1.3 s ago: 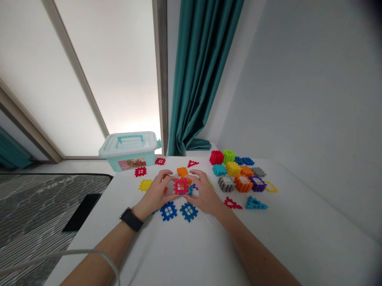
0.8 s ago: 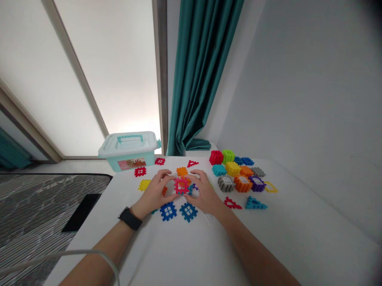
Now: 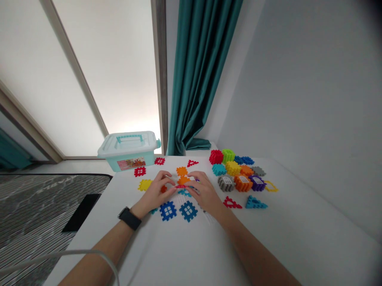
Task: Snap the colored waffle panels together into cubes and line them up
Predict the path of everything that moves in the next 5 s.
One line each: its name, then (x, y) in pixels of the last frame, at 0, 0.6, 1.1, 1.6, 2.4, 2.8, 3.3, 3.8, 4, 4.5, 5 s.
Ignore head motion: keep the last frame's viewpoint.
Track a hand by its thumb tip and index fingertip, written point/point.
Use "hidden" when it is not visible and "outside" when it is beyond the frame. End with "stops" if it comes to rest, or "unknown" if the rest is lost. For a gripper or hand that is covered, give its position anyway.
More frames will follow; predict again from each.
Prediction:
red square window panel: (181, 187) (181, 191) (179, 192) (180, 191) (182, 186) (179, 184) (182, 186) (183, 184) (184, 182) (193, 168) (207, 156)
left hand: (175, 188)/(176, 187) (174, 183)/(175, 188) (174, 183)/(174, 189) (174, 183)/(174, 189) (174, 186)/(178, 188) (172, 191)/(173, 179) (174, 194)/(177, 181) (175, 191)/(178, 179) (176, 190)/(179, 178) (185, 180)/(187, 167) (199, 166)/(199, 156)
right hand: (187, 188)/(182, 187) (187, 183)/(186, 190) (187, 185)/(186, 189) (187, 185)/(186, 188) (190, 184)/(185, 184) (187, 190)/(185, 175) (185, 194)/(184, 179) (185, 192)/(185, 177) (186, 190)/(184, 176) (194, 179)/(192, 164) (217, 161)/(213, 151)

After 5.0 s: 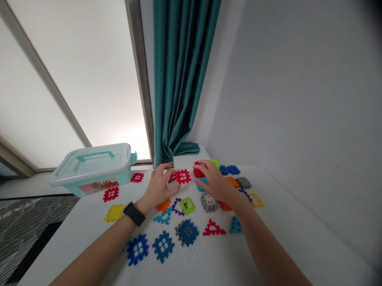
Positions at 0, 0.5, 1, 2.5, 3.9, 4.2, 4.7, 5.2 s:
red square window panel: (183, 176) (198, 163) (202, 163) (201, 165) (198, 167) stops
left hand: (177, 185)/(177, 174) (193, 171)/(193, 163) (197, 168)/(197, 162) (198, 170)/(196, 163) (186, 172)/(188, 168) (175, 179)/(178, 176) (144, 198)/(147, 195) (136, 213)/(141, 208)
right hand: (197, 179)/(193, 168) (216, 162)/(212, 157) (218, 160)/(214, 156) (220, 158)/(215, 155) (203, 169)/(198, 165) (192, 176)/(186, 164) (170, 197)/(164, 188) (170, 185)/(170, 176)

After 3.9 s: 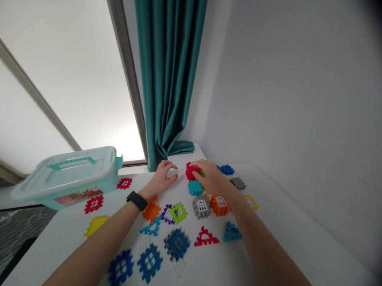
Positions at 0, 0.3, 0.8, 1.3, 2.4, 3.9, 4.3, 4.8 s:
red triangular panel: (165, 181) (165, 181) (165, 181) (161, 183) (147, 202) (138, 233) (142, 230) (141, 227)
left hand: (176, 176)/(178, 171) (164, 185)/(167, 182) (128, 208)/(132, 205) (121, 225)/(126, 220) (119, 228)/(124, 228) (123, 235)/(123, 240) (131, 244)/(131, 231) (128, 238)/(128, 233)
right hand: (194, 172)/(188, 168) (181, 181)/(175, 168) (158, 206)/(151, 196) (159, 191)/(160, 180) (144, 215)/(146, 197) (143, 242)/(138, 231) (147, 237)/(143, 229) (149, 234)/(145, 226)

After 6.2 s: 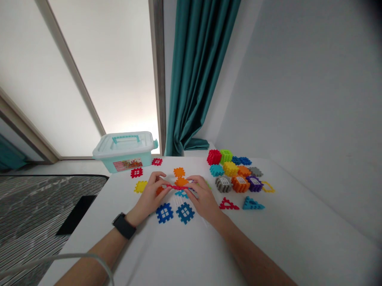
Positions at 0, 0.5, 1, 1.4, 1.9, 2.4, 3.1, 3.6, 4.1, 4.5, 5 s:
red triangular panel: (178, 188) (178, 191) (178, 191) (176, 186) (176, 185) (175, 189) (179, 196) (180, 192) (181, 192) (183, 193) (193, 197)
left hand: (169, 187)/(171, 188) (169, 185)/(170, 193) (169, 189)/(171, 187) (173, 195)/(168, 182) (171, 190)/(170, 187) (168, 190)/(171, 188) (171, 195)/(176, 191) (172, 195)/(170, 195) (174, 197)/(170, 199) (176, 199)/(174, 200) (184, 203)/(183, 203)
right hand: (186, 190)/(183, 189) (187, 189)/(183, 188) (188, 189)/(184, 188) (189, 188)/(187, 188) (185, 193)/(184, 193) (187, 193)/(181, 185) (183, 199)/(179, 192) (185, 195)/(184, 190) (182, 197)/(181, 184) (183, 198)/(181, 185) (195, 202)/(193, 189)

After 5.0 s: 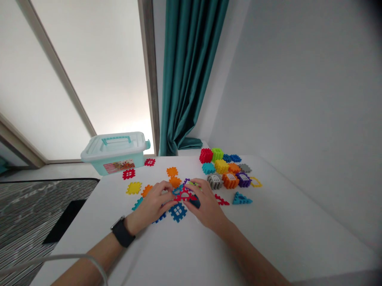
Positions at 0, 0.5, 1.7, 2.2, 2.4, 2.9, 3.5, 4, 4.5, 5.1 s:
red triangular panel: (185, 195) (216, 201) (222, 199) stops
blue square window panel: hidden hidden hidden hidden hidden hidden hidden (202, 204) (195, 203) (191, 202)
gray square waffle panel: hidden hidden hidden hidden hidden hidden hidden hidden (189, 203) (179, 200)
left hand: (176, 202)/(175, 202) (206, 207)/(204, 207) (214, 205)/(211, 205) (212, 205)/(211, 204) (211, 204)/(210, 204) (211, 204)/(211, 204) (213, 206)/(211, 203) (200, 200)/(199, 198) (183, 208)/(189, 204) (173, 205)/(175, 204)
right hand: (187, 200)/(184, 188) (223, 208)/(220, 200) (227, 204)/(223, 200) (228, 204)/(225, 200) (228, 203)/(225, 201) (230, 204)/(227, 202) (231, 204)/(227, 199) (225, 208)/(219, 202) (202, 212)/(195, 210) (197, 210)/(191, 208)

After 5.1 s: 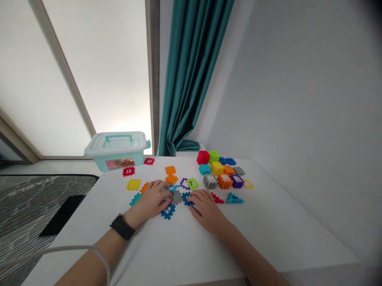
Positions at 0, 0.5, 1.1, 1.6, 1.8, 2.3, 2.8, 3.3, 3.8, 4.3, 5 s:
gray square waffle panel: (177, 197) (175, 197) (173, 198) (171, 197) (171, 197) (171, 196) (172, 193) (174, 189) (176, 189) (174, 186) (173, 186)
left hand: (170, 201)/(172, 201) (164, 193)/(166, 193) (168, 205)/(171, 192) (165, 207)/(168, 191) (165, 206)/(168, 190) (166, 206)/(168, 191) (170, 196)/(171, 196) (170, 194)/(172, 185) (170, 197)/(172, 182) (167, 194)/(169, 179) (167, 194)/(169, 179)
right hand: (193, 207)/(187, 205) (175, 205)/(172, 193) (176, 205)/(173, 199) (177, 203)/(176, 203) (177, 203)/(176, 203) (176, 200)/(175, 203) (177, 194)/(175, 196) (180, 188)/(179, 190) (182, 185)/(181, 187) (177, 193)/(174, 180) (177, 193)/(175, 190)

